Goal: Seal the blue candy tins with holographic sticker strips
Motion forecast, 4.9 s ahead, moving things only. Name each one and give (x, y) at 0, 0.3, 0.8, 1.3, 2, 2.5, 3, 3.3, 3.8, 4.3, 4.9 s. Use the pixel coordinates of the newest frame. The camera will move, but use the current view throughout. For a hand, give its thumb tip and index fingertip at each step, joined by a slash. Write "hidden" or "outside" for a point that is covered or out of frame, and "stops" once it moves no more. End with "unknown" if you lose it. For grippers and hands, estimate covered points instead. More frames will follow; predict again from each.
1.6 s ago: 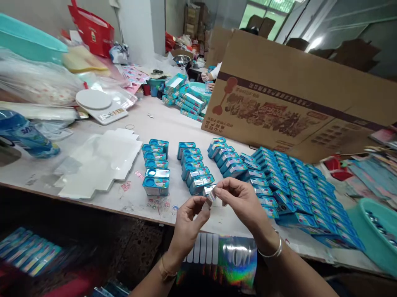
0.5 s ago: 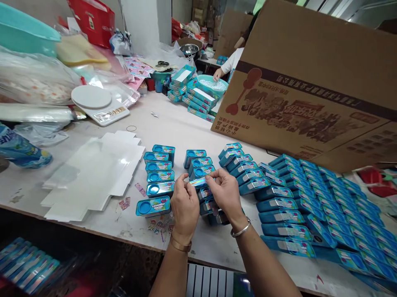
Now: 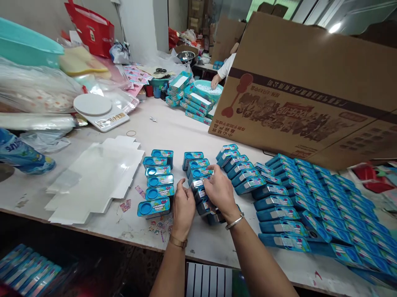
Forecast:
holographic sticker sheet: (217, 281) (217, 281) (217, 281) (217, 281) (217, 281) (217, 281) (230, 296) outside outside outside (224, 280)
holographic sticker strip: (214, 214) (215, 201) (212, 197) (196, 170) (196, 172) (200, 172) stops
holographic sticker strip: hidden hidden hidden hidden hidden hidden hidden hidden hidden outside (220, 200)
left hand: (188, 189)/(186, 179) (201, 206)/(200, 191) (203, 215)/(210, 192) (187, 172)/(190, 179) (189, 171)/(188, 176) (198, 205)/(199, 190) (231, 273)/(230, 280) (233, 273)/(232, 281) (232, 267)/(231, 274) (235, 271)/(235, 260) (214, 203)/(210, 215)
right hand: (206, 177)/(207, 169) (211, 172)/(212, 172) (221, 169)/(218, 169) (206, 166)/(207, 156) (206, 168)/(202, 159) (250, 181)/(245, 170) (247, 286)/(237, 274) outside/(244, 283) outside outside (223, 188)/(223, 191)

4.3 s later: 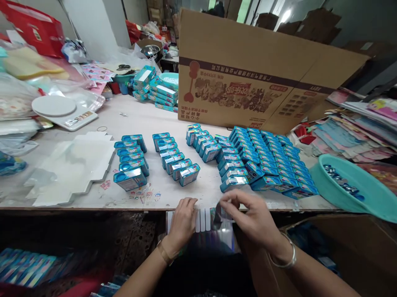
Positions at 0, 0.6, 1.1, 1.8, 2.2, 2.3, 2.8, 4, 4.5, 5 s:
holographic sticker sheet: (202, 231) (197, 224) stops
row of blue candy tins: (174, 158) (174, 158) (174, 158) (174, 158) (174, 158) (174, 158) (174, 158) (174, 158) (175, 159) (187, 152)
holographic sticker strip: (218, 213) (170, 152) (153, 133) (158, 135) (161, 135) (161, 135) (161, 135) (161, 135) hidden hidden
holographic sticker strip: hidden (181, 168) hidden hidden hidden (163, 128) (158, 138) (164, 140) hidden hidden
left hand: (196, 206)/(199, 202) (167, 156)/(167, 167) (146, 136)/(147, 141) (152, 140)/(151, 142) (151, 123)/(153, 132) (156, 126)/(158, 138) (151, 141)/(154, 148) (152, 152)/(152, 144) (152, 140)/(164, 135) (176, 135)/(175, 133)
right hand: (221, 202)/(220, 208) (170, 144)/(174, 148) (161, 132)/(160, 133) (164, 136)/(164, 131) (165, 121)/(167, 125) (164, 121)/(166, 125) (167, 136)/(166, 128) (209, 160)/(208, 158) (177, 195)/(173, 180) (202, 192)/(197, 184)

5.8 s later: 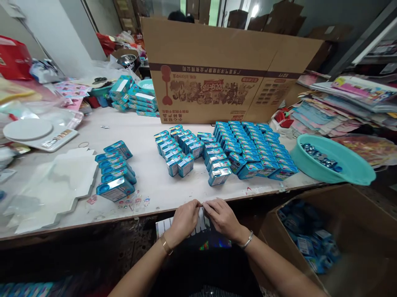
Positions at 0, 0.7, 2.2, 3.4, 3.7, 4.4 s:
holographic sticker sheet: (197, 231) (195, 246) (199, 236) (161, 221) stops
holographic sticker strip: hidden hidden (205, 221) (91, 189) (100, 189) (111, 186)
holographic sticker strip: hidden hidden hidden (110, 214) (117, 209) (101, 197)
left hand: (198, 207)/(200, 211) (197, 202)/(200, 207) (195, 202)/(197, 207) (80, 191)/(79, 203) (89, 193)/(86, 204) (64, 209)/(106, 205)
right hand: (210, 213)/(199, 204) (211, 215)/(201, 209) (214, 218)/(208, 223) (97, 182)/(104, 189) (106, 182)/(111, 188) (95, 169)/(109, 169)

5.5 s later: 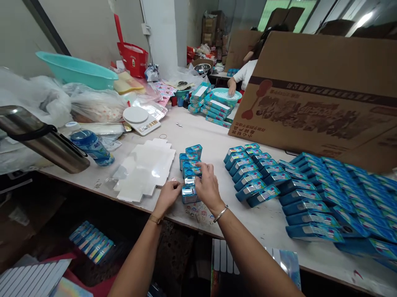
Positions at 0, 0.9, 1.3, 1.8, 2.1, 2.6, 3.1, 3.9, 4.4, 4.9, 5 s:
holographic sticker sheet: (256, 268) outside outside outside outside (239, 250) stops
holographic sticker strip: hidden hidden hidden (313, 282) outside (301, 243) (195, 175) (190, 173) hidden hidden hidden
holographic sticker strip: hidden hidden hidden hidden hidden (331, 291) (208, 191) (202, 180) (199, 175) (195, 173) (196, 167)
left hand: (184, 184)/(180, 190) (287, 263)/(283, 266) (296, 266)/(296, 275) (297, 266)/(296, 277) (290, 263)/(286, 268) (293, 257)/(283, 243) (189, 176)/(189, 186) (186, 174)/(182, 183) (201, 178)/(201, 181) (182, 165)/(195, 174) (184, 166)/(193, 175)
right hand: (200, 178)/(194, 166) (298, 270)/(288, 262) (315, 291)/(302, 268) outside/(306, 283) outside (315, 241)/(310, 245) (202, 170)/(205, 176) (199, 169)/(199, 160) (193, 159)/(195, 157) (195, 154)/(198, 156) (194, 152)/(197, 154)

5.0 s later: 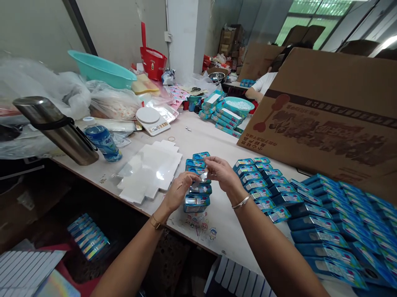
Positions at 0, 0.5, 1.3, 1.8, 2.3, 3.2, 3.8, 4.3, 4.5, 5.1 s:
holographic sticker sheet: (241, 280) (241, 280) (241, 280) (241, 280) (241, 280) outside outside outside outside outside
holographic sticker strip: (202, 176) (194, 163) (194, 164) (194, 166) (192, 171) (198, 172) stops
left hand: (191, 174)/(198, 184) (189, 165)/(187, 166) (191, 164)/(187, 169) (190, 164)/(186, 171) (188, 169)/(185, 176) (207, 274)/(197, 255) outside/(219, 268) outside outside (251, 259)/(247, 262)
right hand: (202, 160)/(205, 162) (199, 161)/(201, 154) (201, 163)/(201, 154) (202, 164)/(201, 155) (201, 167)/(198, 159) outside/(326, 296) outside outside outside outside/(321, 284)

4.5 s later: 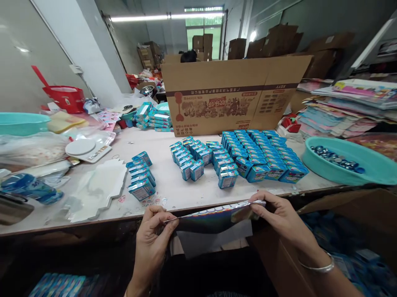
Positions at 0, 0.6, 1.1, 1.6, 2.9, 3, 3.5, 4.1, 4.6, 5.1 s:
holographic sticker sheet: (211, 219) (201, 205) (198, 197) (203, 194) (203, 191) (204, 192) (203, 188) (201, 189) (193, 198) (154, 204)
holographic sticker strip: hidden hidden hidden hidden hidden hidden (190, 192) (182, 183) (169, 186) (135, 168)
left hand: (176, 219)/(175, 222) (180, 195)/(182, 200) (185, 189)/(188, 197) (188, 186)/(187, 199) (185, 182)/(185, 197) (184, 182)/(185, 197) (183, 182)/(183, 197) (184, 182)/(188, 195) (180, 194)/(184, 194) (120, 175)/(143, 172)
right hand: (252, 204)/(251, 206) (215, 194)/(215, 185) (194, 192)/(190, 192) (194, 193)/(189, 188) (194, 192)/(188, 183) (194, 192)/(188, 185) (199, 193)/(193, 193) (191, 193)/(181, 179) (178, 182)/(168, 163) (134, 163)/(136, 143)

